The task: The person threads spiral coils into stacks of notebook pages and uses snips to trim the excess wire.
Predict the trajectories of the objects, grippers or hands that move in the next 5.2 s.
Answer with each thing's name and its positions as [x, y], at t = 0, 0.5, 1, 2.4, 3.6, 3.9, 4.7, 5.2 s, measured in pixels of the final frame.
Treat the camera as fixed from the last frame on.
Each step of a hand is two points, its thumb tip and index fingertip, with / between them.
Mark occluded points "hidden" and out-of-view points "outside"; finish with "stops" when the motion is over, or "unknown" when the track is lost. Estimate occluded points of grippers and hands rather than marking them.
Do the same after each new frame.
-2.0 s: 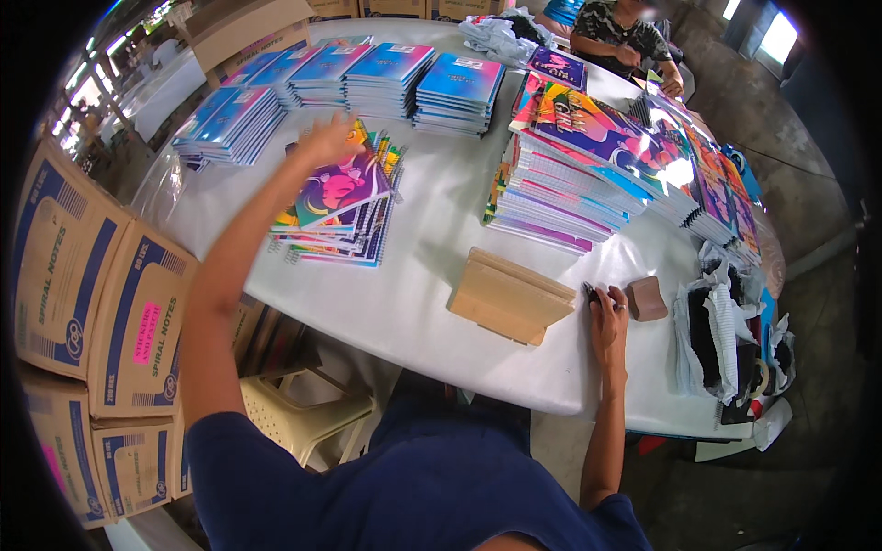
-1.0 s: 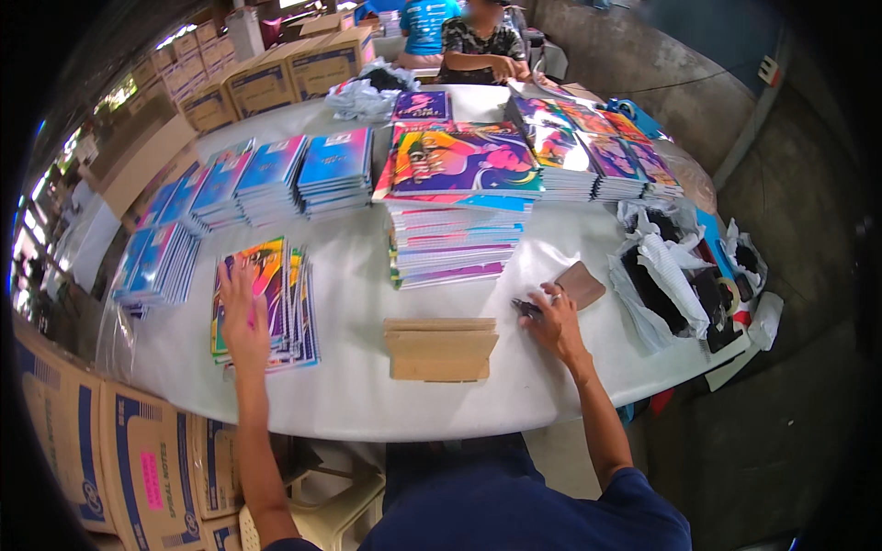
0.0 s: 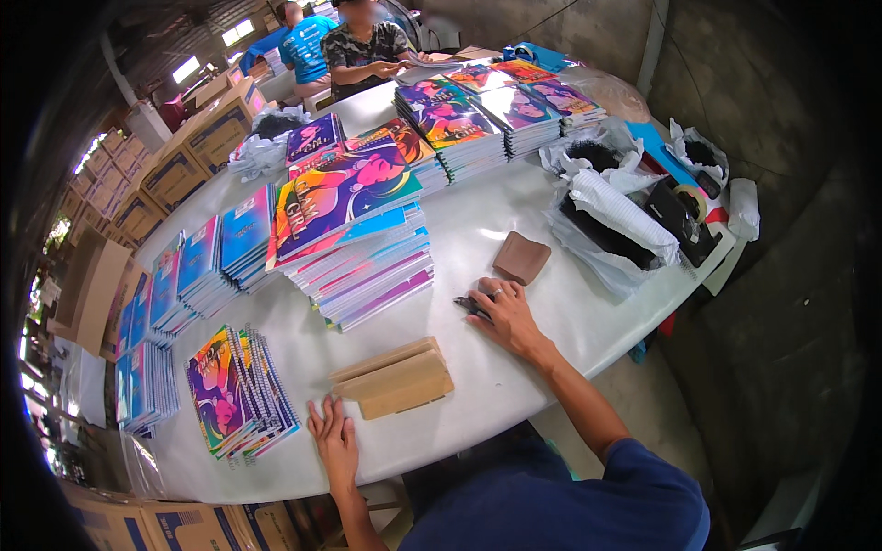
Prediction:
purple Glam Girl notebook: [345, 193] [345, 193] [345, 193] [348, 184] [396, 315] [400, 328] [393, 349] [388, 351]
left hand: [347, 422]/[340, 401] [347, 421]/[339, 401] [347, 421]/[338, 400] [352, 418]/[340, 399] [327, 349]/[332, 303] [333, 361]/[339, 318] [374, 388]/[334, 350] [365, 394]/[345, 365]

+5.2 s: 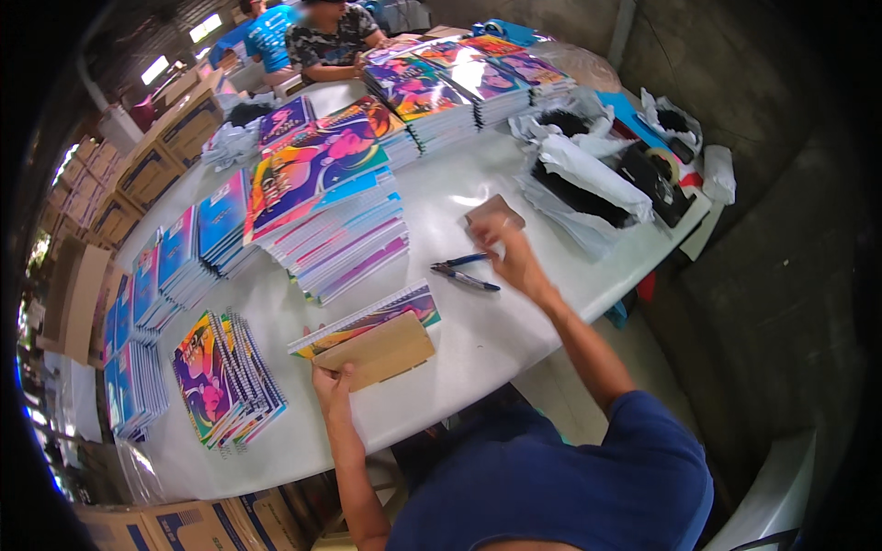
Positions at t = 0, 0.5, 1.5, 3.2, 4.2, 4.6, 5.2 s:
left hand: [349, 365]/[328, 339] [336, 366]/[326, 343] [337, 362]/[326, 342] [361, 351]/[345, 333] [323, 408]/[282, 399] [352, 522]/[345, 522] [431, 501]/[431, 501]
right hand: [484, 251]/[475, 231] [533, 217]/[529, 204] [534, 217]/[530, 207] [540, 210]/[538, 202] [545, 209]/[542, 200] [542, 210]/[540, 202] [538, 213]/[536, 203]

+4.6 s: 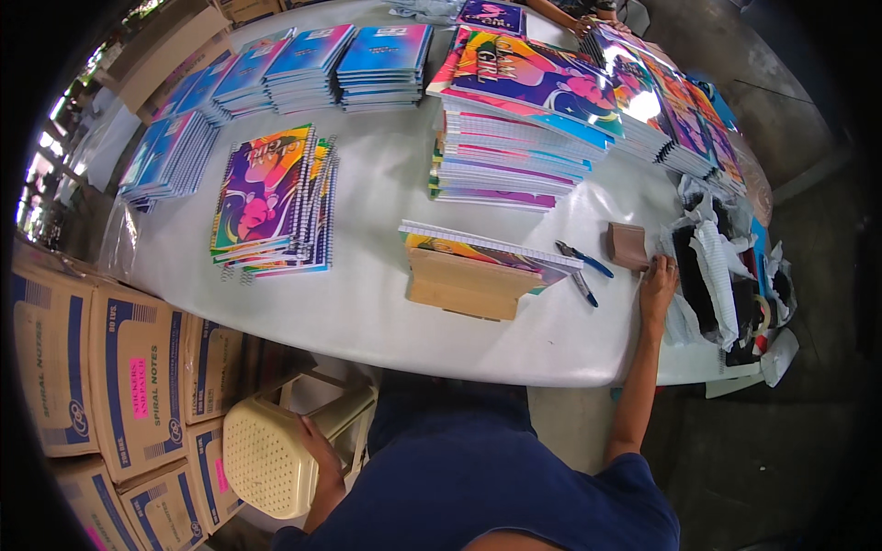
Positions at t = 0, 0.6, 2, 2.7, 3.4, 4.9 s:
purple Glam Girl notebook: [485, 255] [485, 255] [485, 255] [485, 255] [485, 255] [465, 254]
black spiral coil: hidden hidden hidden hidden [635, 244] [581, 276]
left hand: [303, 411]/[293, 405] [375, 428]/[372, 427] [363, 215]/[338, 177] [314, 239]/[306, 215] [488, 249]/[481, 167] [558, 280]/[589, 231]
right hand: [655, 266]/[658, 259] [653, 266]/[656, 257] [654, 129]/[645, 138] [678, 255]/[682, 248] [626, 246]/[619, 233] [581, 284]/[584, 269]

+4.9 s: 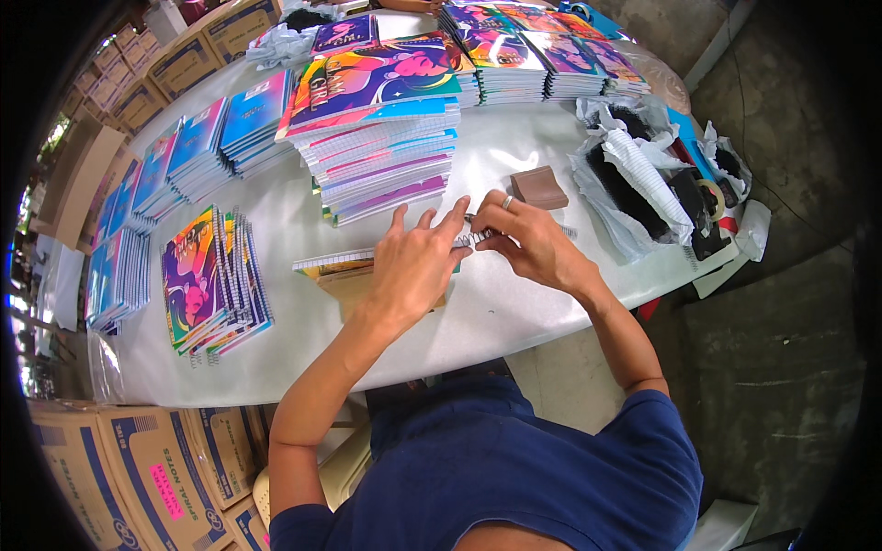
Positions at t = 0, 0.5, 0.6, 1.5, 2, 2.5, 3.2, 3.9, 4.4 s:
purple Glam Girl notebook: [369, 264] [369, 265] [369, 264] [379, 256] [379, 257] [381, 257] [382, 254] stops
brown rubber pad: [539, 187] [531, 185] [530, 188] [466, 204] [450, 211] [447, 203] [431, 202] [436, 214] [414, 222]
black spiral coil: [477, 238] [515, 241] [505, 250] [508, 228] [505, 240] [501, 225] [496, 230] [495, 230] [484, 228]
left hand: [461, 252]/[468, 193] [477, 261]/[479, 204] [473, 267]/[475, 210] [437, 253]/[415, 173] [428, 260]/[395, 175] [419, 252]/[383, 169] [409, 252]/[364, 166] [407, 250]/[364, 181] [408, 254]/[370, 183]
right hand: [481, 246]/[477, 231] [521, 198]/[538, 178] [518, 201]/[533, 177] [509, 196]/[472, 205] [495, 196]/[466, 215] [472, 205]/[450, 209] [454, 195]/[443, 209] [460, 205]/[451, 210] [435, 219]/[432, 217]

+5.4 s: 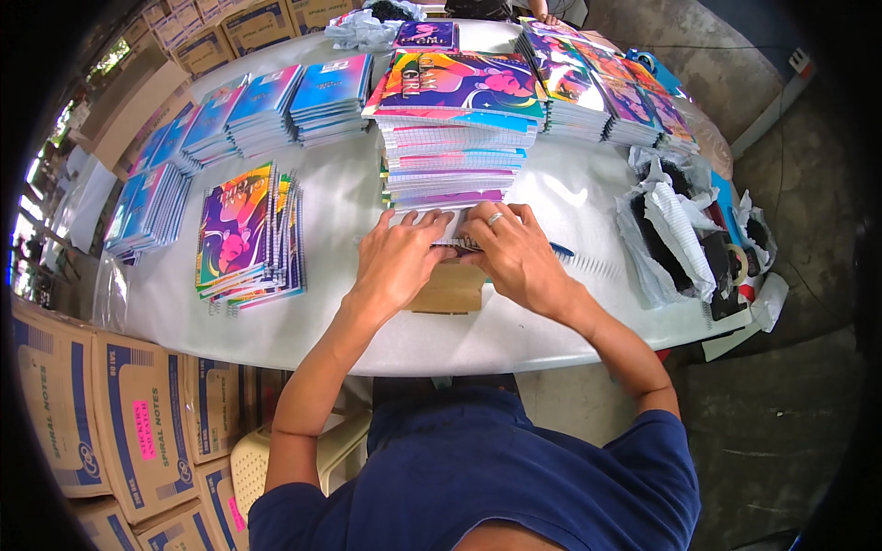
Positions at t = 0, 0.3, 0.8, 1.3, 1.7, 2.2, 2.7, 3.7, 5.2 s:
purple Glam Girl notebook: [444, 251] [445, 255] [442, 256] [451, 252] [445, 252] [440, 251] [434, 245] [403, 210] [193, 213]
brown rubber pad: [462, 225] [462, 225] [462, 225] [489, 220] [477, 236] [445, 231] [422, 214] [594, 227] [588, 232]
blue-handled snips: [560, 251] [560, 251] [560, 251] [560, 251] [560, 251] [560, 251] [560, 251] [560, 251] [522, 239]
black spiral coil: [551, 256] [545, 257] [505, 252] [513, 251] [504, 257] [481, 246] [454, 236] [412, 212] hidden
left hand: [443, 252]/[450, 217] [448, 245]/[451, 217] [465, 258]/[475, 209] [461, 266]/[467, 202] [444, 259]/[435, 177] [429, 254]/[413, 173] [407, 246]/[343, 180] [374, 260]/[373, 201] [157, 246]/[146, 227]
right hand: [479, 252]/[472, 237] [468, 255]/[471, 240] [513, 227]/[509, 214] [508, 231]/[493, 218] [503, 240]/[482, 232] [476, 227]/[465, 229] [457, 217]/[447, 223] [549, 252]/[552, 228] [529, 244]/[531, 229]

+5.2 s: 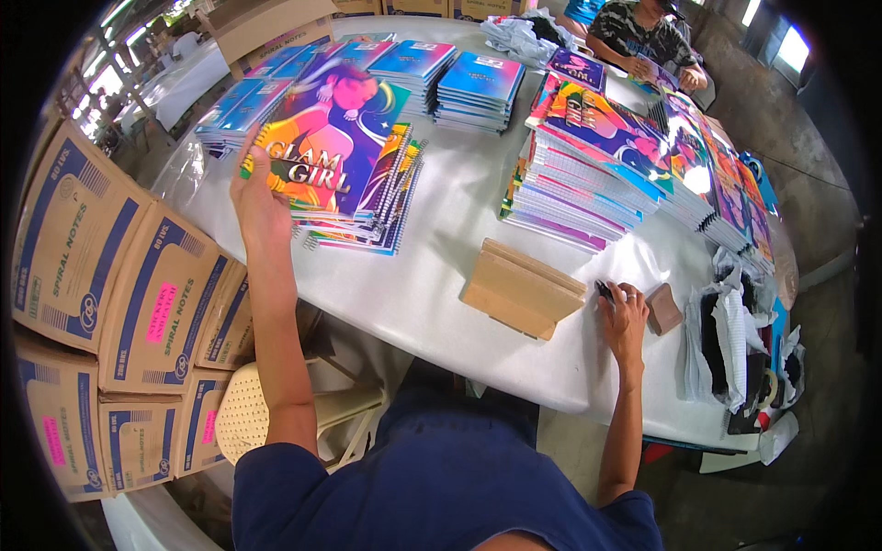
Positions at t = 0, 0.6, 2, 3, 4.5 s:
purple Glam Girl notebook: [328, 135] [354, 165] stops
purple Glam Girl notebook: [606, 131] [600, 126] [532, 268] [532, 268] [507, 265]
left hand: [269, 149]/[263, 127] [314, 174]/[301, 136] [445, 245]/[426, 197] [466, 227]/[444, 172] [585, 311]/[609, 269]
right hand: [607, 297]/[612, 285] [651, 158]/[657, 174] [664, 295]/[664, 282] [708, 299]/[708, 291] [608, 312]/[617, 304]

